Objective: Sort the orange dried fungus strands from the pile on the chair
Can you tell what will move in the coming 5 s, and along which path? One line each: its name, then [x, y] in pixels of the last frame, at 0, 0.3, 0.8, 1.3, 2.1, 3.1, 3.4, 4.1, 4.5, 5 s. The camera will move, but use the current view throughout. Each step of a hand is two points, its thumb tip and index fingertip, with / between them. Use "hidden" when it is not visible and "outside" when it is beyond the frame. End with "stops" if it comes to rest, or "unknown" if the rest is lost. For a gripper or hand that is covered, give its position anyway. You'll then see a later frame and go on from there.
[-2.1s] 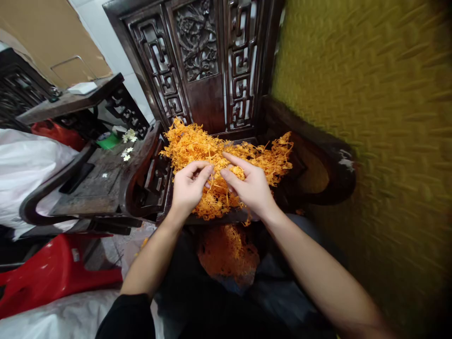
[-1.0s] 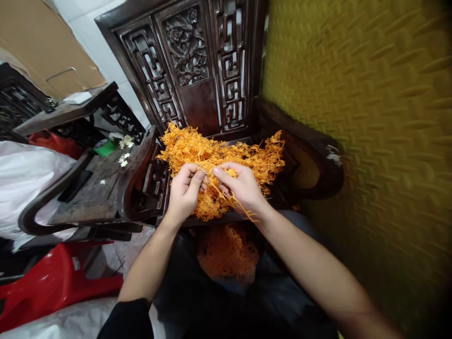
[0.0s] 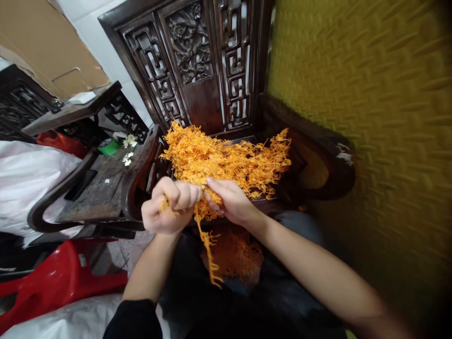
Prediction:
thin orange fungus sprig: [199, 217] [201, 225] [221, 199] [214, 187] [206, 185] [188, 178] [152, 162] [223, 188] [215, 185] [190, 160]
handful of orange fungus tips: [215, 196] [225, 187] [232, 182] [237, 176] [238, 177] [225, 183] [251, 179] [246, 184] [237, 184] [235, 188]
left hand: [162, 195]/[171, 205] [170, 205]/[190, 222] [211, 186]/[209, 185] [213, 177]/[206, 177] [206, 169]/[197, 171] [208, 168]/[198, 171] [173, 151]/[168, 155] [222, 183]/[216, 198] [216, 180]/[213, 192] [194, 159]/[198, 163]
right hand: [206, 179]/[204, 194] [210, 180]/[211, 190] [216, 189]/[219, 193] [220, 168]/[221, 183] [217, 176]/[229, 181] [204, 182]/[215, 191] [227, 174]/[234, 186] [226, 186]/[236, 195] [219, 183]/[223, 186] [218, 187]/[231, 197]

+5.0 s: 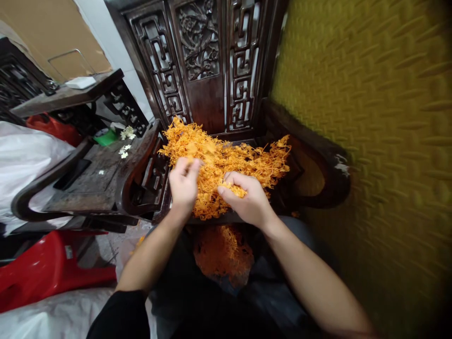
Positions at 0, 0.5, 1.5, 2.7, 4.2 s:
thin orange fungus sprig: [192, 158] [218, 179] [220, 178] [154, 144] [201, 207]
handful of orange fungus tips: [235, 190] [246, 181] [252, 178] [252, 182] [234, 195]
left hand: [197, 157]/[199, 162] [215, 168]/[220, 172] [215, 172]/[217, 179] [170, 152]/[172, 163] [210, 197]/[199, 204]
right hand: [219, 188]/[231, 198] [227, 178]/[227, 185] [235, 168]/[231, 179] [228, 176]/[237, 185] [217, 192]/[214, 193]

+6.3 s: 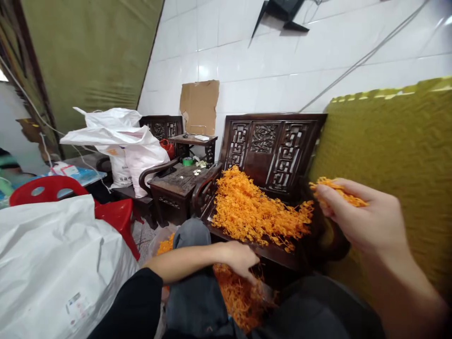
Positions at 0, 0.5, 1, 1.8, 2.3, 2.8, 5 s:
left hand: [263, 289]/[257, 270] [293, 184]/[282, 166] [281, 191]/[277, 187] [236, 182]/[230, 195] unknown

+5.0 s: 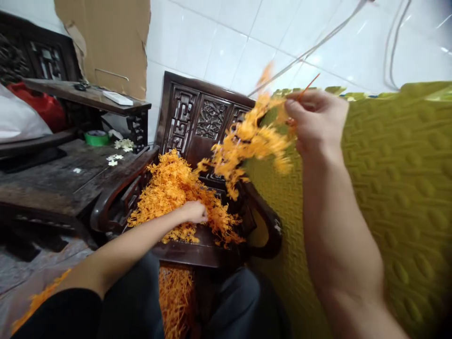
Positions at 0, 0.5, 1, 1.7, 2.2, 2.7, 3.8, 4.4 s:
large branching orange fungus sprig: [251, 139] [212, 161] [219, 158] [291, 138] [236, 154] [200, 195] [199, 199] [196, 193]
left hand: [205, 217]/[202, 218] [209, 186]/[201, 172] [215, 196]/[211, 187] [184, 189]/[180, 180] [191, 168]/[180, 147] [199, 191]/[198, 186] [201, 194]/[196, 185] [204, 181]/[200, 188]
right hand: [301, 92]/[282, 92] [225, 149]/[225, 145] [239, 141]/[236, 137] [316, 148]/[317, 145] [253, 146]/[254, 144] [207, 199]/[206, 197] [219, 193]/[213, 184] [213, 196]/[205, 184]

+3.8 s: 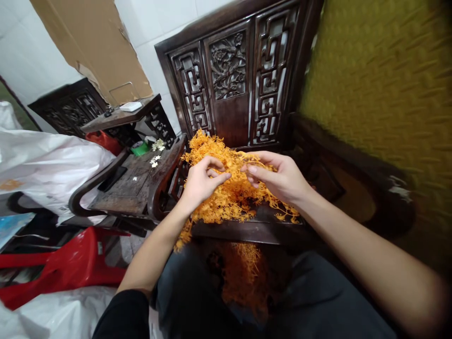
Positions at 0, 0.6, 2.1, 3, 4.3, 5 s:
large branching orange fungus sprig: [230, 181] [223, 175] [218, 189] [237, 186] [242, 186] [234, 185]
left hand: [232, 174]/[224, 164] [227, 158]/[228, 168] [202, 149]/[193, 156] [234, 163]/[229, 163] [236, 189]/[223, 182] [221, 157]/[211, 158]
right hand: [252, 168]/[243, 157] [245, 173]/[233, 160] [252, 170]/[263, 171] [242, 166]/[250, 181] [256, 157]/[248, 162] [264, 145]/[257, 149]

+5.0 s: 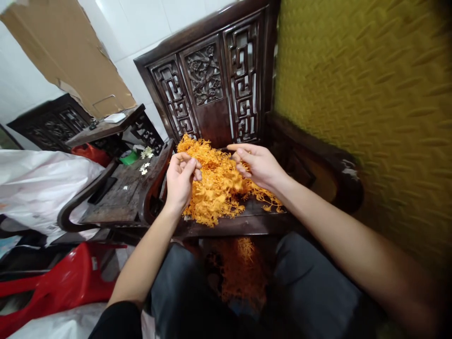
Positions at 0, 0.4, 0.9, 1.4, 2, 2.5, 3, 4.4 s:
large branching orange fungus sprig: [213, 183] [215, 175] [219, 183] [209, 189] [219, 180] [213, 178] [214, 188] [226, 177]
left hand: [199, 159]/[191, 161] [207, 160]/[198, 150] [216, 171]/[208, 159] [202, 168]/[187, 153] [214, 173]/[202, 154] [211, 182]/[199, 150] [209, 172]/[192, 146] [207, 172]/[208, 181]
right hand: [235, 145]/[232, 149] [215, 173]/[217, 174] [226, 162]/[229, 172] [267, 130]/[264, 138] [228, 170]/[229, 175] [226, 169]/[229, 175] [213, 189]/[219, 187] [246, 153]/[247, 159]

